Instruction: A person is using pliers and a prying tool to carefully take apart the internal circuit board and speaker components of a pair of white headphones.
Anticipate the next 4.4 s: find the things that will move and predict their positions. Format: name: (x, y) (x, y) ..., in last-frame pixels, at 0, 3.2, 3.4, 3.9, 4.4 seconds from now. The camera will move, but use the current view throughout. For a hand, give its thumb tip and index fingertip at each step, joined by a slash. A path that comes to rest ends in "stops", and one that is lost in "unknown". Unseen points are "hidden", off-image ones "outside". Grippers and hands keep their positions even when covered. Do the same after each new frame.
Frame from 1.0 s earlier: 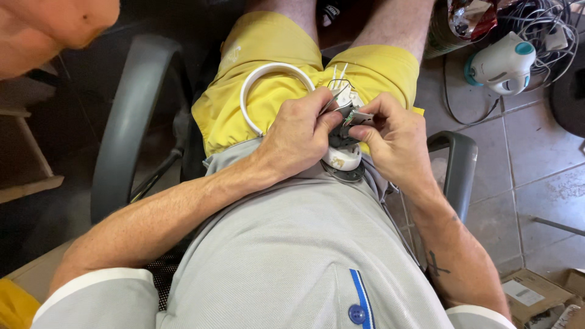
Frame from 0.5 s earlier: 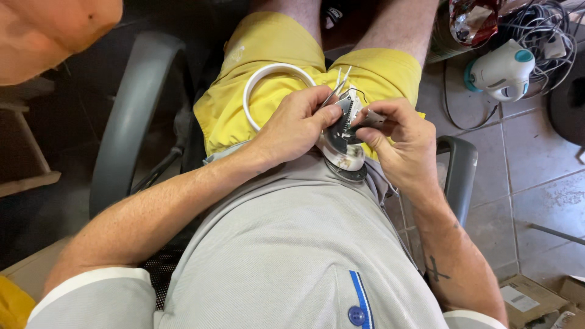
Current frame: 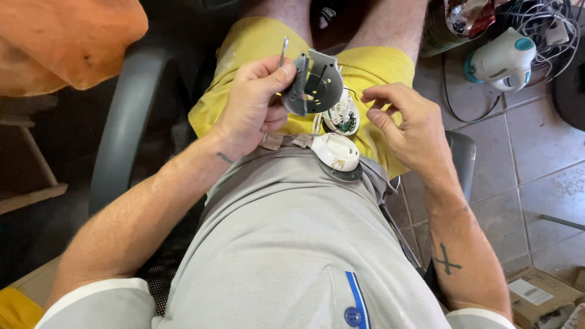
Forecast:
metal prying tool: (283, 52) (200, 42) (146, 38) hidden hidden
white ear cup shell: (336, 152) (336, 152) (336, 152) (336, 152) (322, 157)
round black speaker plate: (343, 173) (343, 173) (343, 173) (343, 173) (328, 180)
left hand: (294, 66)/(284, 84) (192, 67)/(203, 48) (139, 52)/(140, 46) outside unknown
right hand: (370, 112)/(366, 98) (340, 297)/(311, 271) (342, 204)/(319, 182) (347, 121)/(341, 95) (328, 172)/(323, 146)

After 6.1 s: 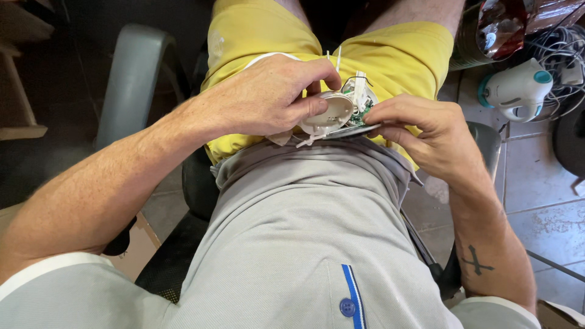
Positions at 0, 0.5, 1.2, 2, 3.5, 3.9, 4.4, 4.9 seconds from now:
white ear cup shell: (327, 112) (334, 118) (322, 118) (342, 137) (334, 140) (330, 141) (335, 154) (344, 145)
round black speaker plate: (352, 132) (358, 125) (353, 114) (364, 95) (341, 100) (332, 100) (339, 117) (352, 110)
left hand: (329, 104)/(333, 91) (330, 138)/(342, 103) (321, 145)/(338, 78) (336, 165)/(341, 97) (316, 108)/(319, 96) (306, 106)/(310, 100) outside unknown
right hand: (377, 127)/(368, 123) (377, 133)/(369, 121) (354, 140)/(363, 87) (372, 129)/(372, 61) (357, 113)/(345, 79) (333, 129)/(336, 64) (351, 106)/(329, 87) (354, 111)/(336, 88)

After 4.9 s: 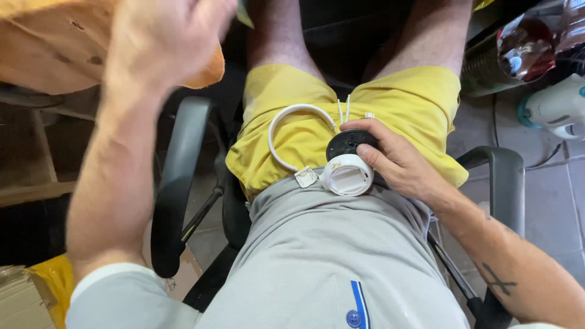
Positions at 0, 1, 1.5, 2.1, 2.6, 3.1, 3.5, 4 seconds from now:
metal prying tool: hidden (306, 127) (318, 142) (343, 206) (302, 132) (314, 148) (290, 166) (305, 122)
white ear cup shell: (348, 175) (345, 178) (344, 181) (355, 182) (343, 181) (342, 186) (344, 189) (347, 192)
round black speaker plate: (351, 146) (348, 148) (349, 150) (351, 149) (349, 152) (348, 155) (351, 157) (347, 160)
right hand: (359, 146)/(343, 128) (355, 149)/(339, 135) (353, 150)/(337, 136) (352, 146)/(334, 133) (356, 148)/(337, 136) (352, 152)/(333, 141) (355, 154)/(335, 140) (356, 166)/(333, 139)

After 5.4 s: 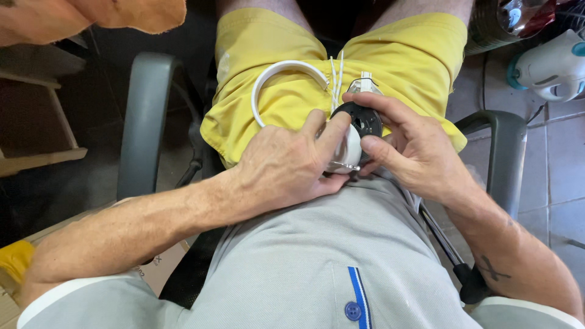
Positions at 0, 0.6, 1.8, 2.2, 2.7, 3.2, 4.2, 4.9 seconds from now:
metal prying tool: (340, 165) hidden (301, 102) (306, 102) (309, 102) (308, 76) (307, 93) (336, 78)
white ear cup shell: (347, 149) (321, 126) (318, 123) (318, 124) (322, 124) (330, 122) (324, 134) (315, 149)
round black speaker plate: (362, 128) (357, 139) (353, 147) (350, 147) (343, 158) stops
left hand: (347, 177)/(342, 117) (326, 113)/(323, 118) (304, 113)/(305, 108) (311, 119)/(298, 113) (317, 121)/(299, 119) (308, 84)/(315, 105) (309, 84)/(309, 92) (338, 89)/(333, 97)
right hand: (363, 140)/(352, 97) (363, 172)/(350, 105) (379, 136)/(365, 131) (353, 169)/(351, 127) (353, 125)/(350, 106) (351, 119)/(338, 96) (345, 132)/(331, 108) (336, 145)/(335, 136)

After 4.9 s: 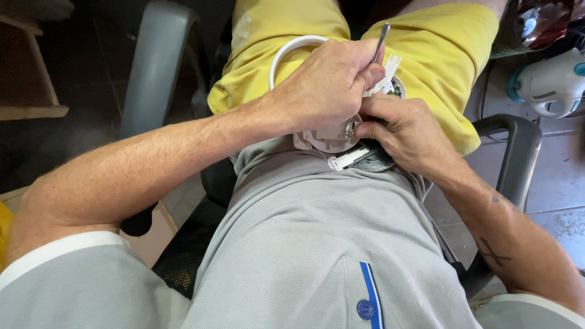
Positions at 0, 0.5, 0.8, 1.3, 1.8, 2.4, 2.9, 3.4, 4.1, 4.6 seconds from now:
metal prying tool: (375, 58) (350, 76) (322, 87) (305, 113) (323, 112) (336, 111) (343, 115) (347, 117) (348, 117) (344, 125)
white ear cup shell: (333, 133) (333, 128) (353, 115) (348, 109) (343, 113) (344, 120) (348, 124) (350, 125) (348, 128) (346, 128)
left hand: (375, 70)/(368, 78) (358, 69)/(349, 81) (330, 91)/(330, 105) (279, 106)/(302, 104) (272, 121)/(290, 115) (296, 112)/(303, 109) (307, 113)/(312, 110) (311, 102)/(314, 102) (305, 107)/(313, 104) (310, 114)/(311, 109)
right hand: (356, 131)/(356, 123) (355, 126)/(352, 112) (373, 108)/(348, 82) (358, 92)/(337, 93) (354, 95)/(328, 92) (347, 102)/(330, 104) (350, 103)/(337, 105) (352, 103)/(338, 107) (344, 96)/(367, 116) (348, 98)/(335, 111)

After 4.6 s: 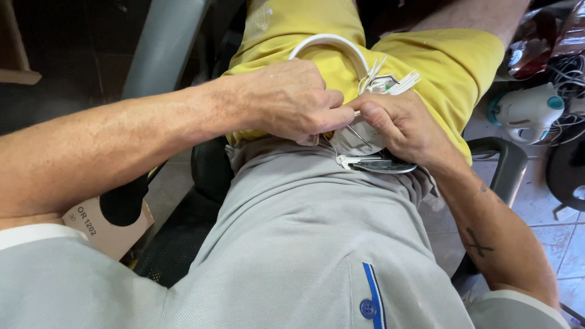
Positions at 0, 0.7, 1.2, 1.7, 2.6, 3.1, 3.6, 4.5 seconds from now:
metal prying tool: (354, 132) (362, 126) (359, 132) (361, 129) (360, 124) (350, 119) (383, 204) (377, 190)
white ear cup shell: (357, 135) (368, 127) (367, 128) (365, 131) (373, 127) (390, 112) (409, 106) (448, 90)
white headphone headband: (322, 38) (322, 38) (322, 38) (325, 27) (339, 20) (342, 19) stops
left hand: (320, 116)/(323, 112) (328, 121)/(330, 118) (319, 136)/(330, 129) (327, 122)/(333, 118) (359, 127)/(323, 108) (347, 123)/(327, 111) (355, 202)/(354, 200) (356, 128)/(356, 128)
right hand: (366, 106)/(347, 117) (379, 95)/(352, 99) (381, 95)/(357, 102) (379, 100)/(357, 106) (392, 98)/(362, 100) (412, 100)/(392, 78) (430, 102)/(420, 65) (473, 86)/(463, 59)

